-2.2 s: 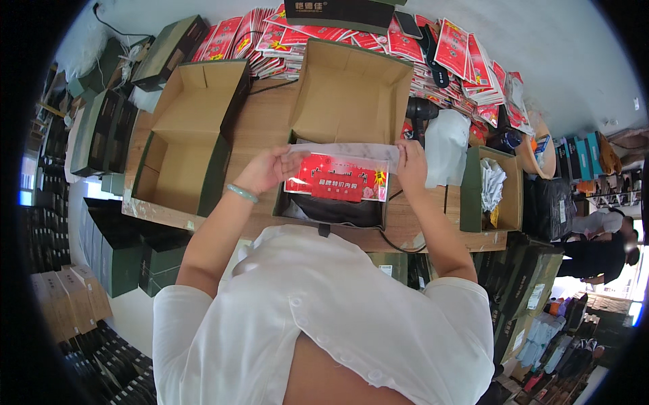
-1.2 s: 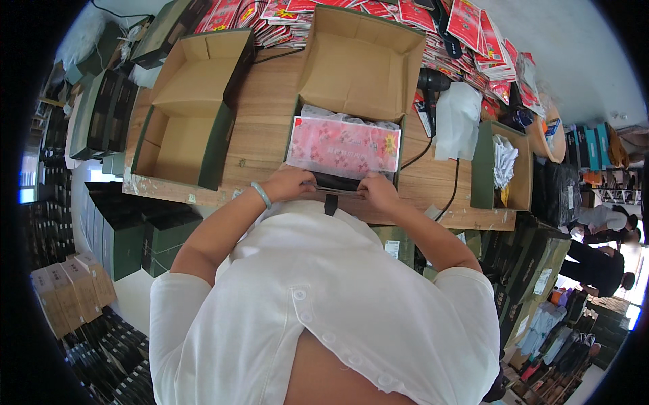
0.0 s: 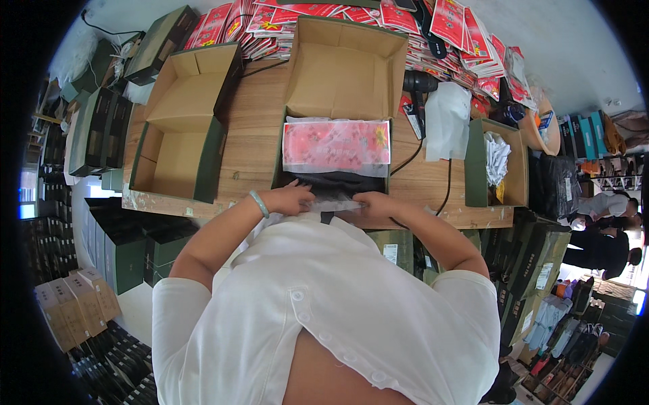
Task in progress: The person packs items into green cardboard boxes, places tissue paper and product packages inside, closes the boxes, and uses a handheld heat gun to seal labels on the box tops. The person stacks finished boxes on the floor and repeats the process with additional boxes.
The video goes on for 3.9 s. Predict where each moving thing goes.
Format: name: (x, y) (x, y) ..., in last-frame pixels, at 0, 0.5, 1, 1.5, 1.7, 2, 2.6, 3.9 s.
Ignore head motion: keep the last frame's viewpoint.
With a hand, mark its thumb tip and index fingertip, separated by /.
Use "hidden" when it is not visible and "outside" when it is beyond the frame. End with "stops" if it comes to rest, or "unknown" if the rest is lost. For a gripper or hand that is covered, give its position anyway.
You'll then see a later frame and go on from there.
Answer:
tissue-wrapped shoes with red card: (336, 158) (335, 158) (335, 158) (334, 160) (340, 160) (364, 167) (179, 148) (180, 160)
left hand: (307, 206)/(309, 199) (306, 169)/(303, 163) (305, 163)/(302, 159) (294, 149)/(294, 147) (297, 159)/(306, 154) (307, 174)/(320, 169) (146, 142)/(146, 139) (155, 177)/(155, 170)
right hand: (354, 213)/(357, 207) (364, 172)/(365, 163) (370, 171)/(368, 165) (382, 156)/(388, 151) (399, 169)/(402, 166) (433, 188)/(439, 191) (218, 130)/(231, 130) (211, 147)/(217, 140)

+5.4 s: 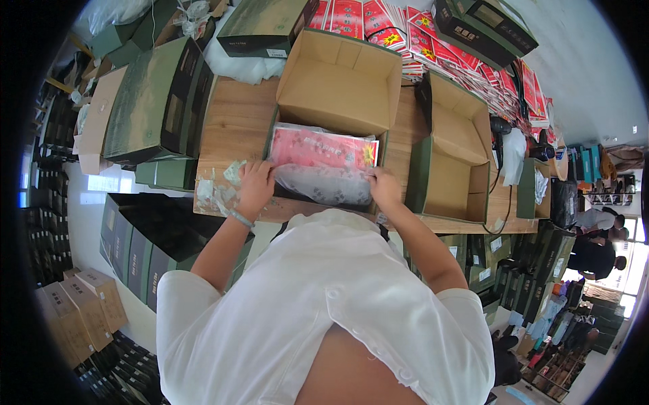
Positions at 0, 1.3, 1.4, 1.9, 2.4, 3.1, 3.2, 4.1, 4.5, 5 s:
green shoe box with shipping label: (452, 152) (452, 152) (452, 152) (452, 152) (452, 152) (456, 156) (455, 158) (444, 164) (433, 147) (435, 130)
green shoe box: (333, 119) (343, 153) (341, 152) (341, 146) (295, 111) (254, 112) stops
small white size label: hidden hidden hidden hidden hidden hidden hidden hidden (457, 126) (446, 94)
left hand: (272, 174)/(273, 166) (252, 178)/(249, 170) (249, 176)/(249, 171) (291, 163)/(282, 153) (230, 152)/(231, 150) (381, 211)/(368, 201) (388, 212)/(376, 201) (394, 176)/(375, 168) (340, 173)/(322, 173) (409, 145)/(387, 106)
right hand: (368, 177)/(372, 175) (417, 137)/(418, 128) (418, 150)/(416, 145) (383, 178)/(393, 177) (297, 191)/(295, 153) (477, 145)/(477, 151) (477, 145)/(476, 151) (465, 183)/(451, 185) (474, 186)/(465, 171) (484, 162)/(491, 159)

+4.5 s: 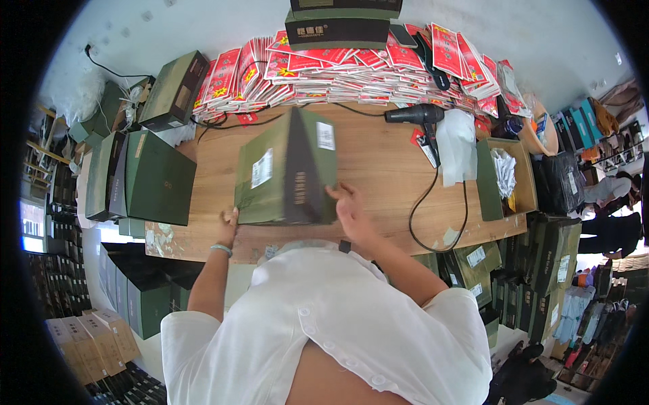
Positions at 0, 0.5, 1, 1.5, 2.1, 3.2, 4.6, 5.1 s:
green shoe box with shipping label: (287, 169) (245, 151) (280, 144) (261, 141) (187, 179) (161, 186) (167, 193) (166, 192)
black hair dryer: (421, 116) (421, 116) (419, 120) (413, 114) (330, 162) (229, 193) (275, 195) (270, 197)
small white size label: (326, 136) (236, 119) (305, 159) (292, 150) (246, 175) (225, 179) stops
left hand: (237, 211)/(230, 213) (226, 178)/(201, 151) (279, 227)/(251, 164) (260, 219)/(244, 162) (226, 225)/(210, 181) (196, 203)/(173, 164) stops
right hand: (338, 202)/(338, 186) (416, 165)/(427, 159) (422, 151)/(436, 146) (418, 136)/(419, 140) (369, 211)/(375, 201) (291, 247)/(310, 229) (326, 252)/(343, 232) (318, 254)/(337, 234)

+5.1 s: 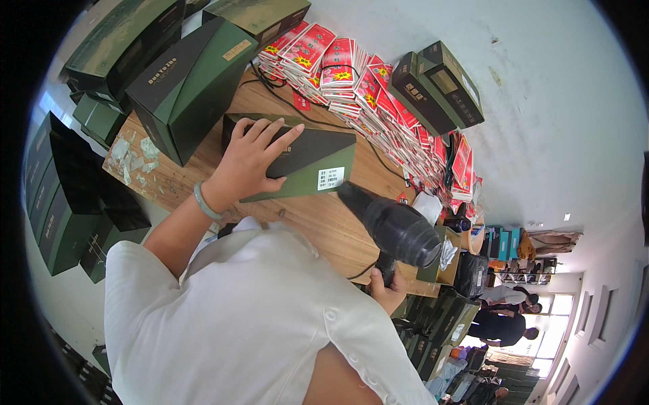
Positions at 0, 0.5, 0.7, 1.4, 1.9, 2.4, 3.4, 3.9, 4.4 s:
black hair dryer: (396, 228) (400, 224) (401, 217) (405, 206) (400, 215) (392, 221) (401, 207) (398, 210) (395, 220)
right hand: (370, 271)/(383, 260) (375, 266)/(384, 257) (378, 261)/(387, 252) (386, 248)/(391, 244) (381, 261)/(391, 252) (376, 267)/(387, 258) (375, 253)/(387, 243) (373, 255)/(386, 245) (369, 262)/(382, 254)

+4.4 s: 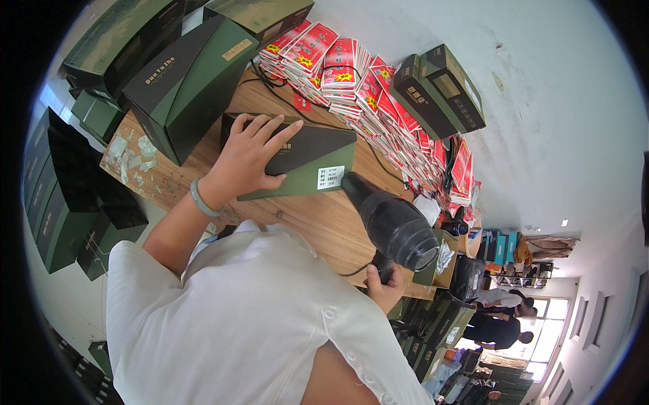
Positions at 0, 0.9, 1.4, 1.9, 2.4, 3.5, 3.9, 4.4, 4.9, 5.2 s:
green shoe box with shipping label: (291, 157) (292, 158) (292, 158) (292, 159) (295, 158) (306, 147) (304, 146) (298, 183) stops
black hair dryer: (393, 225) (402, 220) (399, 218) (397, 212) (397, 223) (377, 208) (371, 203) (379, 204) stops
small white size label: (330, 177) (330, 177) (330, 177) (330, 177) (330, 177) (354, 165) (349, 163) (345, 204) (333, 205) (334, 204)
right hand: (367, 267)/(379, 259) (376, 262)/(386, 256) (376, 261)/(389, 252) (372, 257)/(384, 249) (370, 265)/(380, 258) (376, 220)/(360, 222) (354, 205)/(361, 208) (340, 193)/(345, 186) stops

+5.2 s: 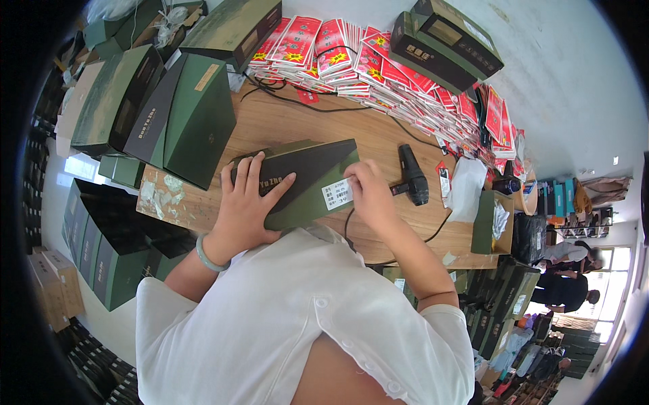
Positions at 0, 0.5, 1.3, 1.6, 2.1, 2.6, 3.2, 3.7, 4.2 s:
green shoe box with shipping label: (296, 184) (295, 185) (294, 186) (293, 187) (295, 182) (309, 131) (331, 110) stops
green shoe box: (184, 119) (184, 119) (184, 119) (184, 119) (184, 119) (184, 119) (186, 121) (213, 151) (256, 203)
small white size label: (338, 193) (337, 191) (339, 192) (338, 192) (344, 197) (385, 195) (397, 208) (347, 200) (310, 215)
right hand: (352, 181)/(351, 174) (354, 179)/(357, 176) (351, 184)/(357, 179) (355, 190)/(361, 188) (366, 196)/(367, 197) (373, 197)/(393, 191) (388, 209)/(400, 200) (335, 208)/(358, 196) (303, 221)/(328, 202)

